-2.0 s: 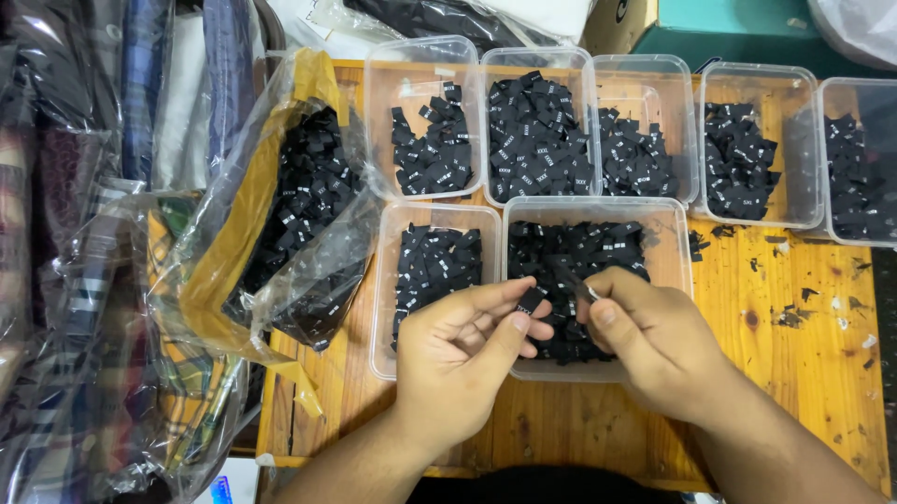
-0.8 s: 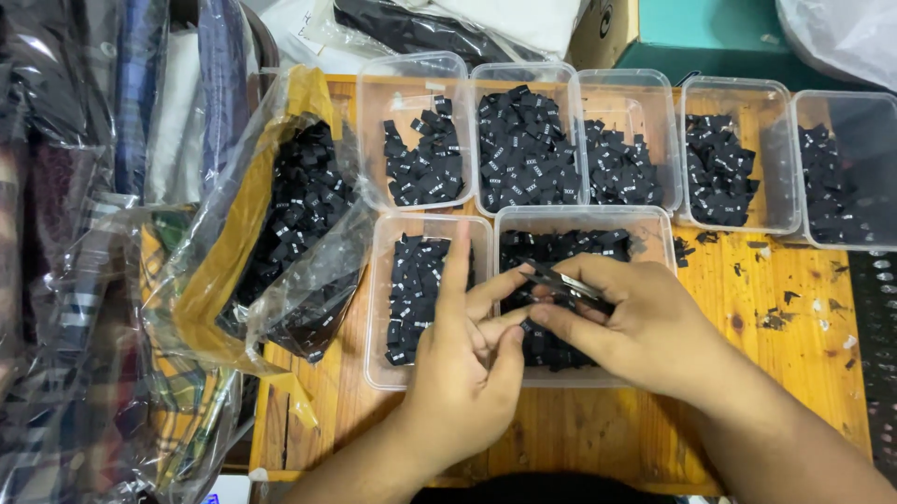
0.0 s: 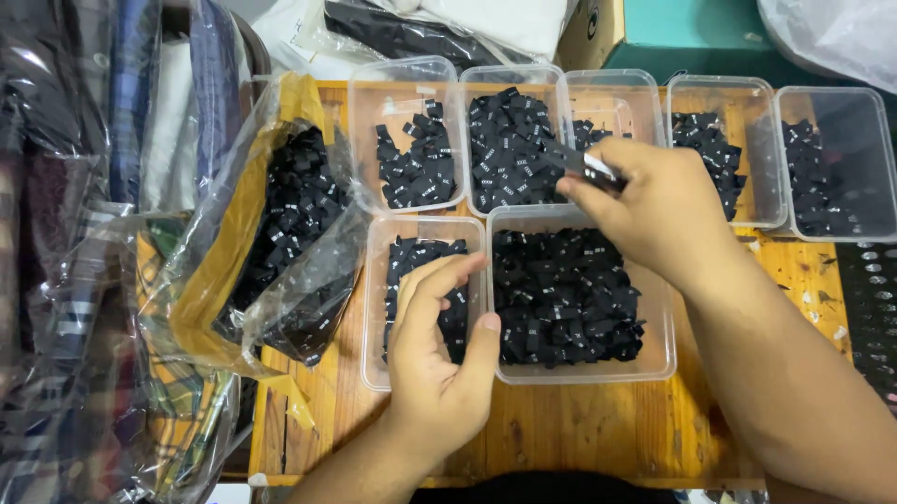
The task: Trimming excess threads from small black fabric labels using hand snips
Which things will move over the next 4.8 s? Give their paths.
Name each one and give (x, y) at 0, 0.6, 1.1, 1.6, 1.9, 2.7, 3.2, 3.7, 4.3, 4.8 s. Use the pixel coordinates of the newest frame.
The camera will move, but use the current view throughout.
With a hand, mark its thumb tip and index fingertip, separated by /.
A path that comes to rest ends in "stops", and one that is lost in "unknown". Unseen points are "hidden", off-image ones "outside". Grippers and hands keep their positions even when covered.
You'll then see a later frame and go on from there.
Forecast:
black thread snips: (589, 169) (568, 297) (565, 294) (566, 331) (601, 311) (612, 342) (595, 309) (591, 309) (563, 317) (560, 324)
small black fabric label: hidden hidden hidden hidden hidden (548, 329) (552, 330) (543, 318) (525, 313) (526, 319)
left hand: (484, 318)/(481, 262) (478, 311)/(472, 272) (483, 306)/(478, 265) (483, 306)/(478, 267) (509, 317)/(512, 288) (541, 345)/(526, 288) (542, 340)/(532, 286) (536, 333)/(536, 320) (515, 321)/(521, 309) (519, 323)/(522, 317)
right hand: (564, 184)/(582, 184) (584, 315)/(594, 300) (590, 312)/(604, 297) (608, 329)/(602, 329) (591, 323)/(576, 314) (568, 337)/(556, 322) (566, 327)/(566, 324) (561, 315)/(561, 318) (568, 336)/(557, 326) (563, 344)/(563, 335)

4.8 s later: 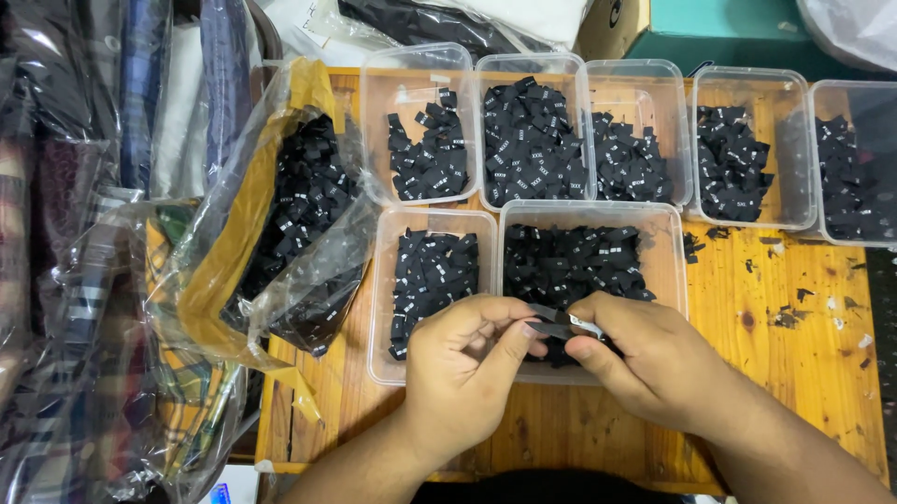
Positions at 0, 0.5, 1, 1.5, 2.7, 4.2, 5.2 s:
black thread snips: (572, 325) (570, 325) (570, 325) (569, 325) (571, 325) (600, 264) (556, 316)
left hand: (529, 324)/(533, 318) (526, 327)/(530, 321) (528, 327)/(528, 320) (527, 328)/(528, 322) (528, 327)/(532, 324) (479, 296)/(471, 262) (467, 299)/(450, 271)
right hand: (574, 346)/(574, 336) (572, 346)/(576, 339) (574, 346)/(571, 336) (575, 347)/(572, 339) (571, 342)/(574, 333) (585, 277)/(586, 277) (548, 328)/(540, 321)

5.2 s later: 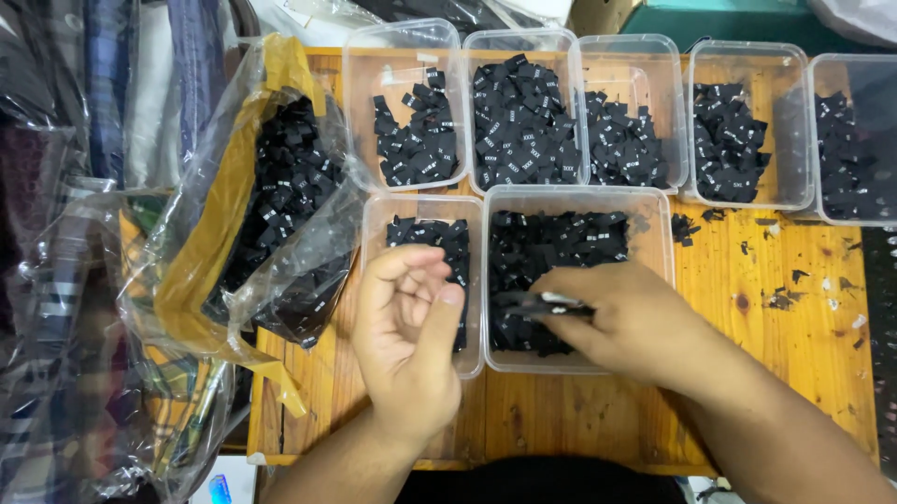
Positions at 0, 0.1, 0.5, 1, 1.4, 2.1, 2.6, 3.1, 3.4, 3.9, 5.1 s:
black thread snips: (547, 304) (579, 290) (611, 248) (598, 276) (593, 285) (579, 302) (567, 307) (558, 314) (558, 314) (556, 316) (594, 293)
small black fabric label: hidden hidden (568, 290) (544, 309) (544, 313) (502, 302) (521, 300) (518, 309) (519, 308) (518, 310) hidden
left hand: (453, 289)/(434, 260) (476, 290)/(472, 273) (539, 323)/(533, 281) (528, 319)/(527, 315) (530, 314)/(534, 312) (508, 313)/(486, 315) (512, 309)/(512, 295) (510, 317)/(510, 303) (511, 319)/(508, 305) (511, 319)/(508, 308) (502, 312)/(533, 293)
right hand: (539, 316)/(531, 309) (558, 302)/(547, 287) (585, 288)/(596, 299) (570, 308)/(558, 301) (559, 314)/(564, 320) (564, 315)/(548, 287) (587, 322)/(569, 327) (561, 333)/(560, 327) (560, 330)/(558, 328) (558, 333)/(555, 327) (579, 304)/(578, 317)

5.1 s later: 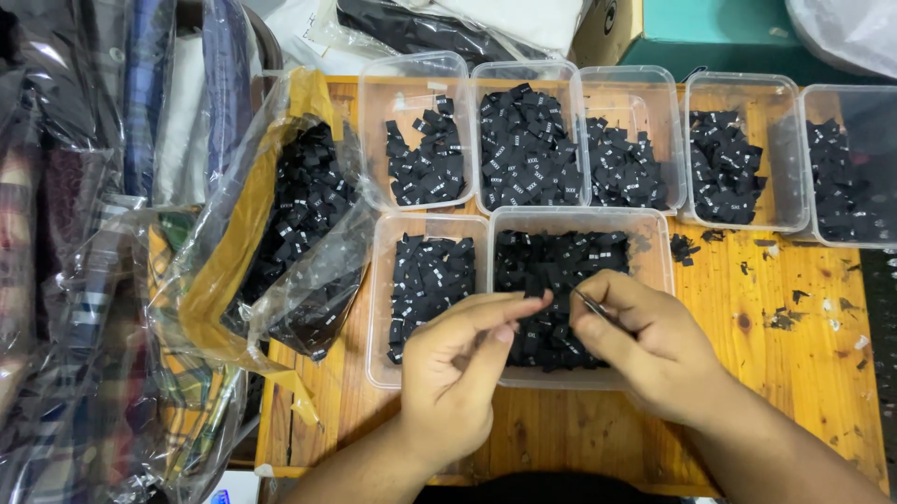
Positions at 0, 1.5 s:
black thread snips: (596, 308) (577, 312)
left hand: (508, 324)/(537, 306) (516, 320)/(501, 311)

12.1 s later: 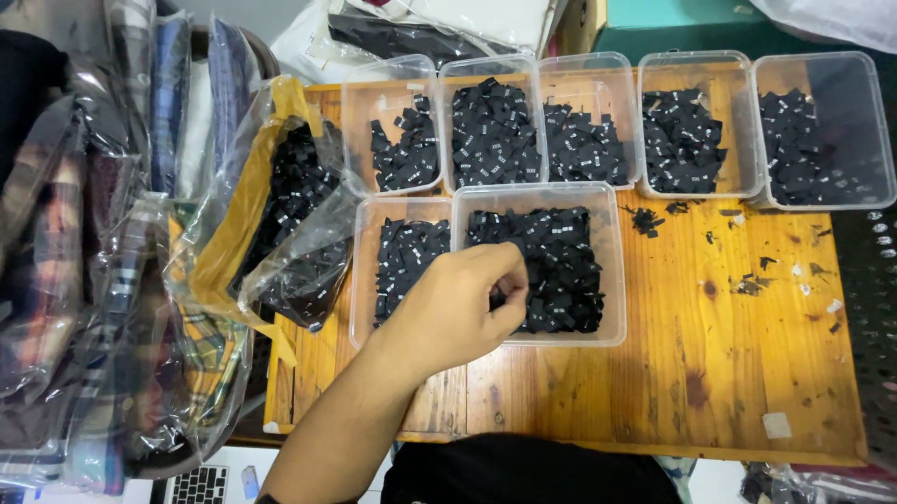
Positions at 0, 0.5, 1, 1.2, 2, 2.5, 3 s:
black thread snips: hidden hidden hidden (682, 231) (619, 242) (626, 273) (596, 283)
small black fabric label: hidden (514, 282) (485, 275) (490, 270) (503, 276) (491, 254) (528, 288)
left hand: (513, 298)/(514, 295) (509, 291)/(508, 284) (485, 286)/(494, 267) (492, 294)/(485, 241) (479, 278)/(506, 265) (486, 268)/(497, 264) (501, 281)/(514, 272)

